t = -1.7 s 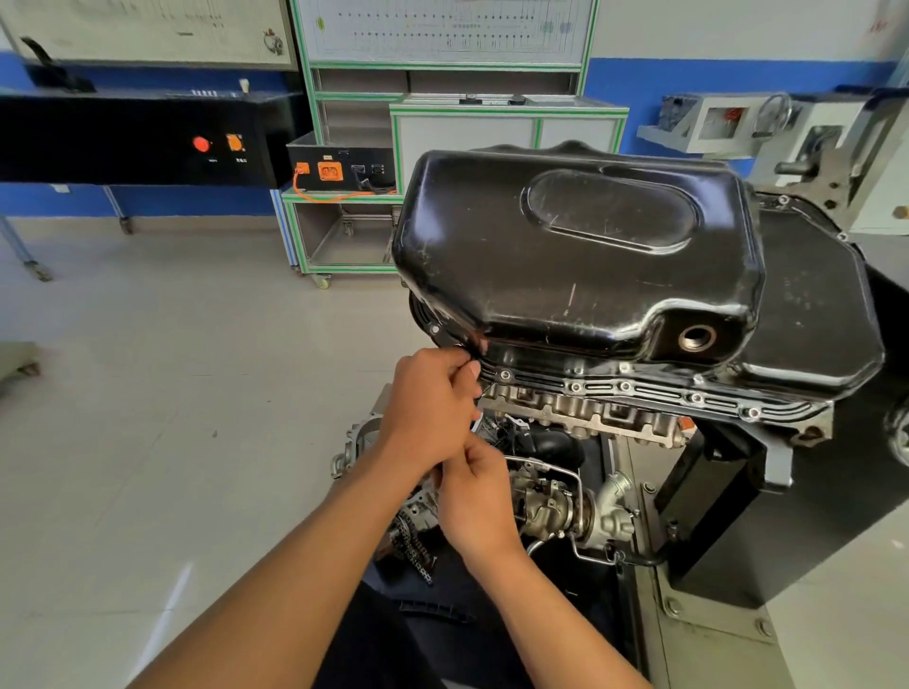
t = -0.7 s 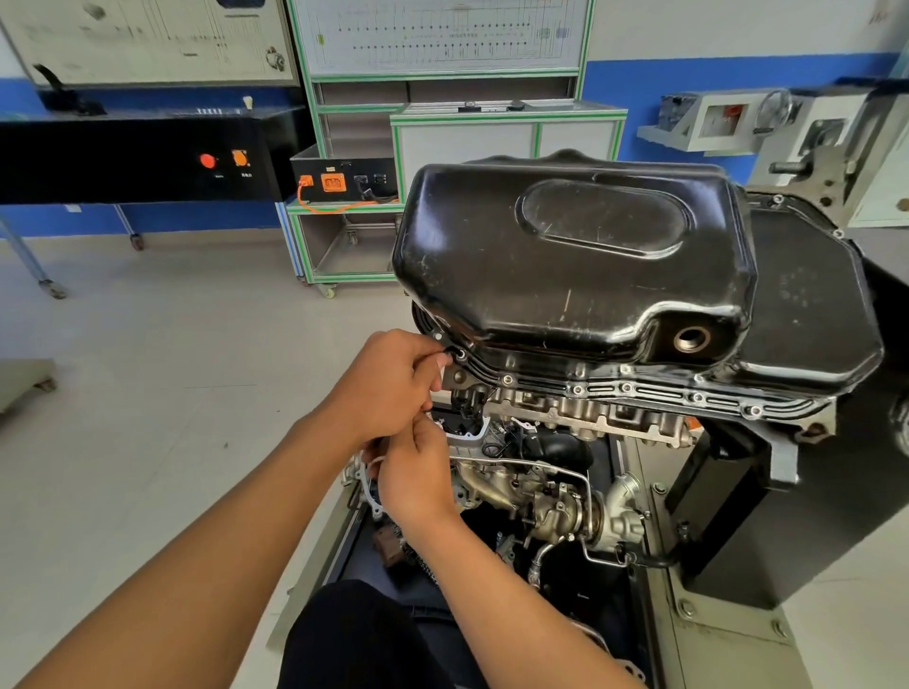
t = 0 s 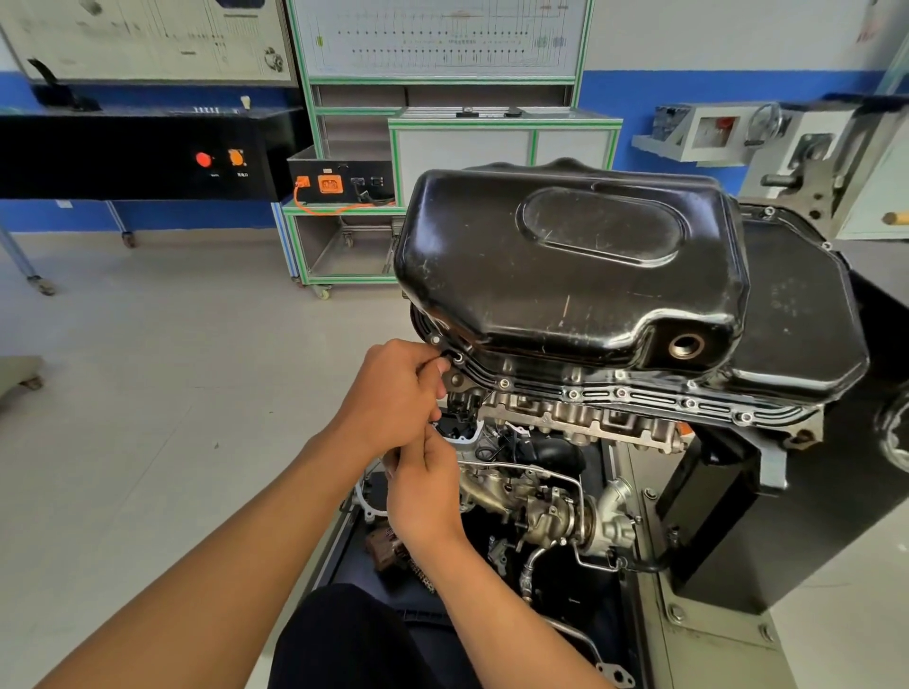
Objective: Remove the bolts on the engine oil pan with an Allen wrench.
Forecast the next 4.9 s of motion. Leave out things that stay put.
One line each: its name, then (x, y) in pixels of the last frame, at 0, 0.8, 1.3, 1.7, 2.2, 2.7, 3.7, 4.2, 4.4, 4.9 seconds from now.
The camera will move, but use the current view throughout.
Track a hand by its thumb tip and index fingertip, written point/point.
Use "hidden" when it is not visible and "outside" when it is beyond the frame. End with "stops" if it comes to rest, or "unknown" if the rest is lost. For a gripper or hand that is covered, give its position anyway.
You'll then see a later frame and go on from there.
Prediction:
black Allen wrench: (425, 367) (460, 373) (437, 365) (430, 353) (428, 355) (456, 364) (448, 385) (429, 357) (436, 359) (439, 359)
left hand: (436, 358)/(445, 385) (460, 366)/(467, 393) (448, 363)/(448, 386) (443, 354)/(438, 372) (442, 356)/(434, 373) (455, 362)/(468, 378) (444, 359)/(457, 375) (425, 350)/(435, 370) (437, 355)/(442, 374) (439, 353)/(449, 367)
right hand: (410, 423)/(394, 455) (445, 431)/(434, 472) (405, 414)/(375, 444) (384, 391)/(349, 411) (369, 390)/(348, 385) (452, 439)/(452, 481) (443, 437)/(422, 479) (379, 433)/(349, 437) (386, 430)/(356, 435) (379, 424)/(351, 427)

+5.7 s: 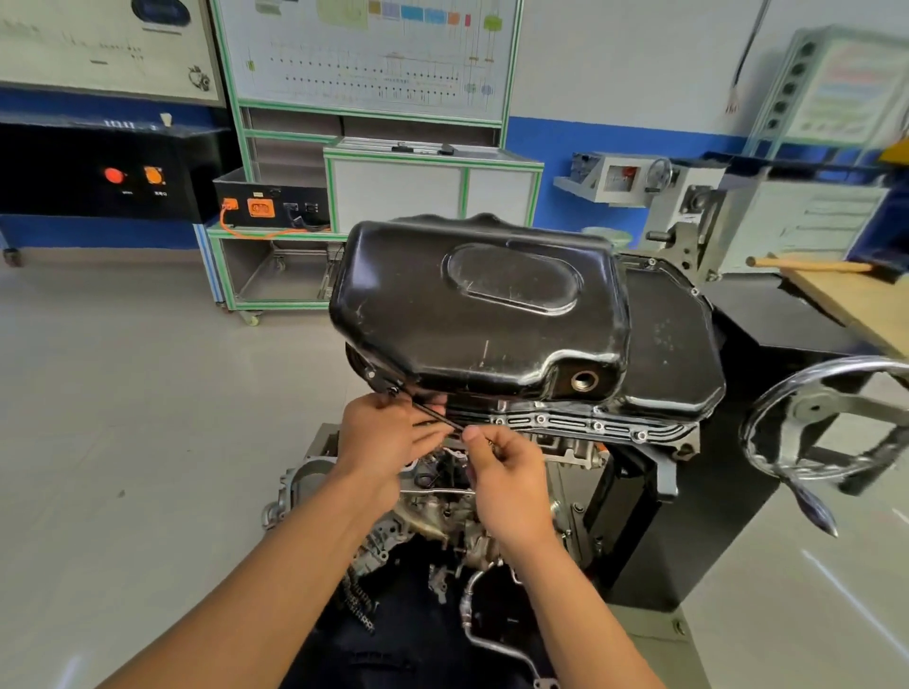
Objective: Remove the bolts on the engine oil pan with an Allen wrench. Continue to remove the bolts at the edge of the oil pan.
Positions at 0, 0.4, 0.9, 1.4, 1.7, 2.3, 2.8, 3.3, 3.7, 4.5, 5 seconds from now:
black Allen wrench: (432, 413) (461, 405) (791, 144) (760, 288) (753, 301) (752, 311) (745, 290) (686, 251) (639, 219) (663, 236) (685, 210)
left hand: (412, 404)/(437, 399) (421, 380)/(433, 398) (737, 150)/(731, 148) (718, 270)/(713, 284) (705, 272)/(712, 284) (717, 287)/(714, 293) (718, 287)/(712, 293) (709, 275)/(698, 274) (635, 242)/(630, 248) (634, 219)/(631, 232) (697, 195)/(693, 177)
right hand: (470, 427)/(458, 454) (515, 426)/(506, 459) (888, 132)/(871, 148) (811, 301)/(798, 309) (808, 314)/(794, 322) (794, 321)/(783, 328) (794, 293)/(787, 286) (707, 196)/(699, 221) (633, 227)/(632, 241) (680, 256)/(710, 279) (660, 226)/(672, 253)

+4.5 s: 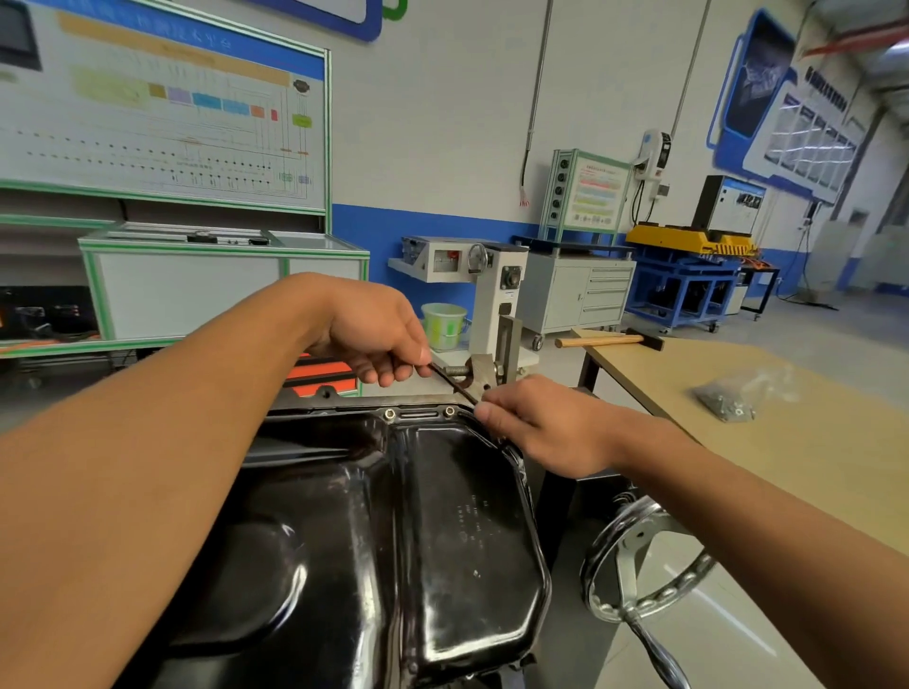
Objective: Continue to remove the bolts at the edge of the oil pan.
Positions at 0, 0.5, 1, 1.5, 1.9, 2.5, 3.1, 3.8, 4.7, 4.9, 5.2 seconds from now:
black Allen wrench: (453, 384) (474, 346) (476, 345) (468, 343) (456, 347) (371, 390) (409, 350) (418, 354) (377, 352) stops
left hand: (421, 361)/(419, 378) (483, 329)/(478, 304) (487, 334)/(493, 290) (476, 293)/(481, 301) (460, 297)/(458, 312) (383, 310)/(363, 322) (415, 308)/(408, 316) (433, 322)/(446, 308) (377, 306)/(365, 325) (365, 309)/(353, 331) (364, 316)/(350, 323)
right hand: (474, 410)/(509, 437) (450, 369)/(467, 403) (449, 363)/(459, 403) (446, 368)/(464, 407) (448, 374)/(474, 398) (409, 392)/(431, 397) (387, 375)/(389, 399) (395, 372)/(397, 401) (372, 383)/(406, 406) (372, 382)/(409, 394) (374, 385)/(408, 389)

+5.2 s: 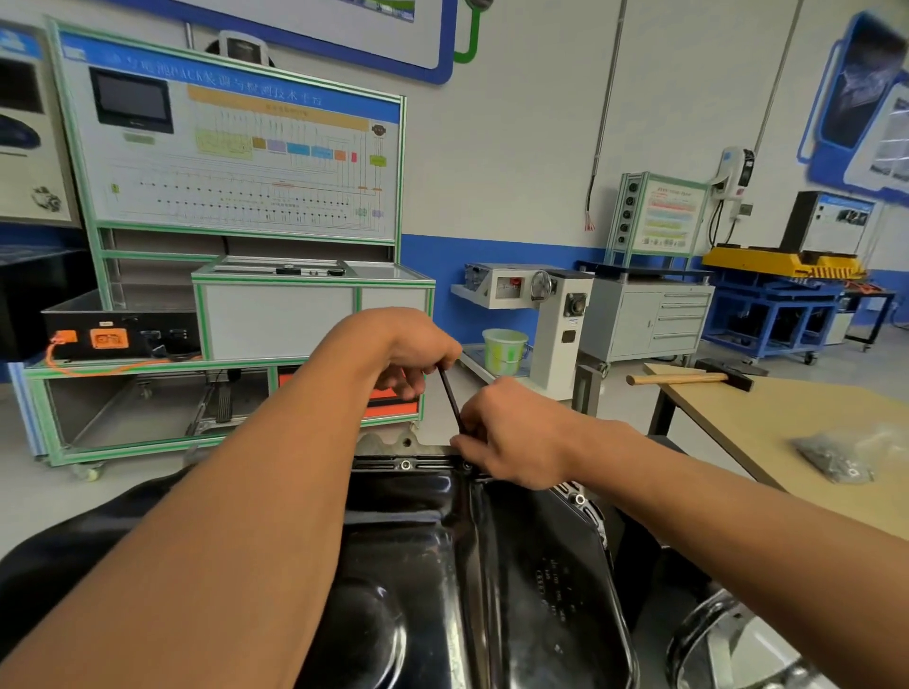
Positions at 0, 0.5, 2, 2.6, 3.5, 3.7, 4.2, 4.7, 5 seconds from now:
black Allen wrench: (452, 401) (446, 403) (400, 459) (407, 457) (493, 402) (494, 403) (499, 408) (502, 412) (508, 411)
left hand: (443, 363)/(429, 370) (428, 364)/(417, 363) (416, 429)/(397, 442) (383, 464)/(390, 462) (508, 369)/(514, 352) (506, 368)/(514, 351) (516, 369)/(525, 357) (522, 377)/(534, 364) (529, 380)/(545, 372)
right hand: (452, 434)/(487, 444) (450, 436)/(486, 444) (442, 457)/(463, 462) (420, 456)/(457, 470) (467, 434)/(474, 463) (469, 432)/(475, 465) (478, 427)/(479, 461) stops

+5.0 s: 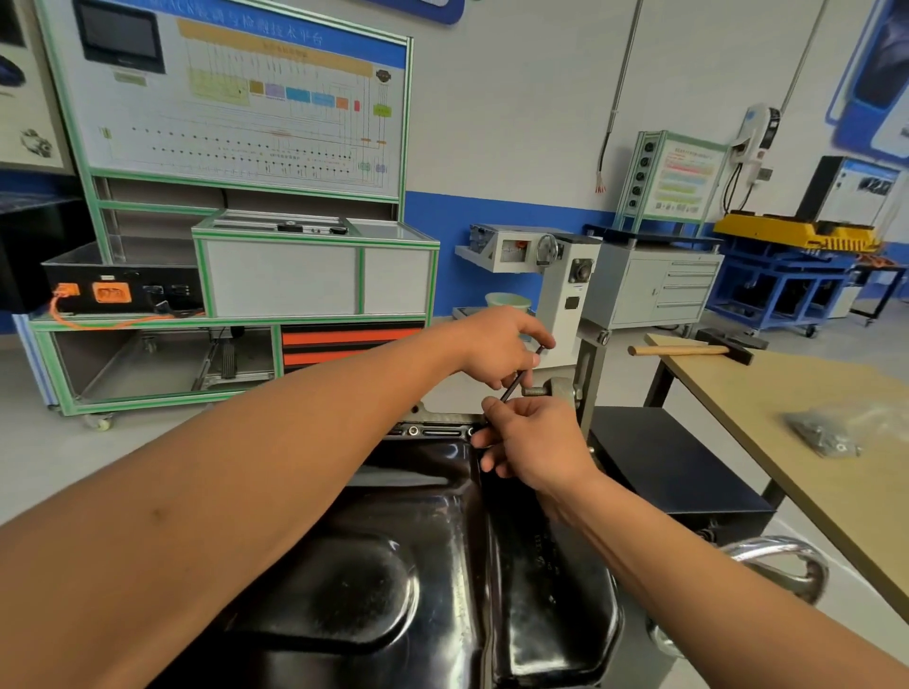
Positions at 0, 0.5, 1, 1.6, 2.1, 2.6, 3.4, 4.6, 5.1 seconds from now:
black Allen wrench: (513, 385) (440, 380) (412, 407) (427, 360) (437, 365) (453, 379) (452, 374) (373, 425) (354, 408)
left hand: (535, 355)/(551, 347) (423, 350)/(415, 353) (368, 391)/(368, 392) (433, 325)/(432, 326) (450, 325)/(455, 329) (474, 341)/(482, 343) (476, 344)/(489, 345) (353, 423)/(367, 420) (305, 394)/(314, 397)
right hand: (485, 401)/(483, 428) (450, 410)/(478, 431) (446, 421)/(477, 430) (413, 399)/(432, 424) (412, 399)/(427, 426) (419, 406)/(442, 429) (416, 406)/(419, 407) (399, 425)/(405, 449) (392, 420)/(414, 439)

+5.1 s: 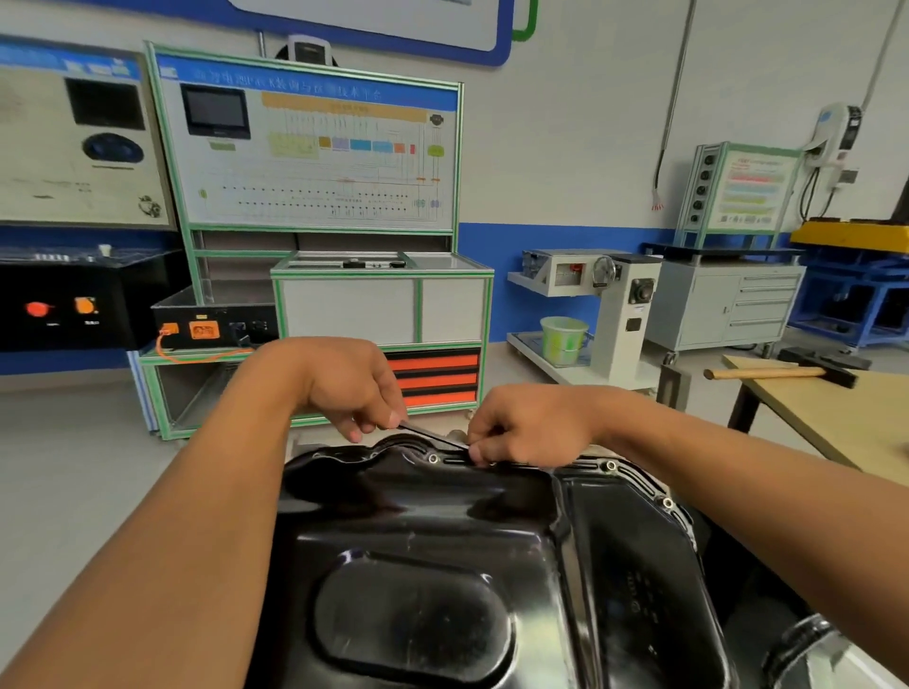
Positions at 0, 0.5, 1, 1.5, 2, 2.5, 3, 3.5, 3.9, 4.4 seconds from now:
black Allen wrench: (435, 436) (432, 409) (506, 390) (503, 396) (504, 398) (452, 407) (449, 393) (460, 398) stops
left hand: (389, 423)/(396, 425) (395, 384)/(403, 386) (517, 375)/(516, 325) (515, 379)/(518, 331) (514, 373)/(521, 343) (421, 365)/(419, 374) (455, 334)/(467, 338) (486, 342)/(500, 348) stops
right hand: (471, 448)/(495, 468) (449, 433)/(472, 458) (484, 422)/(505, 458) (480, 427)/(499, 461) (480, 427)/(500, 463) (468, 442)/(494, 465) (426, 434)/(449, 454) stops

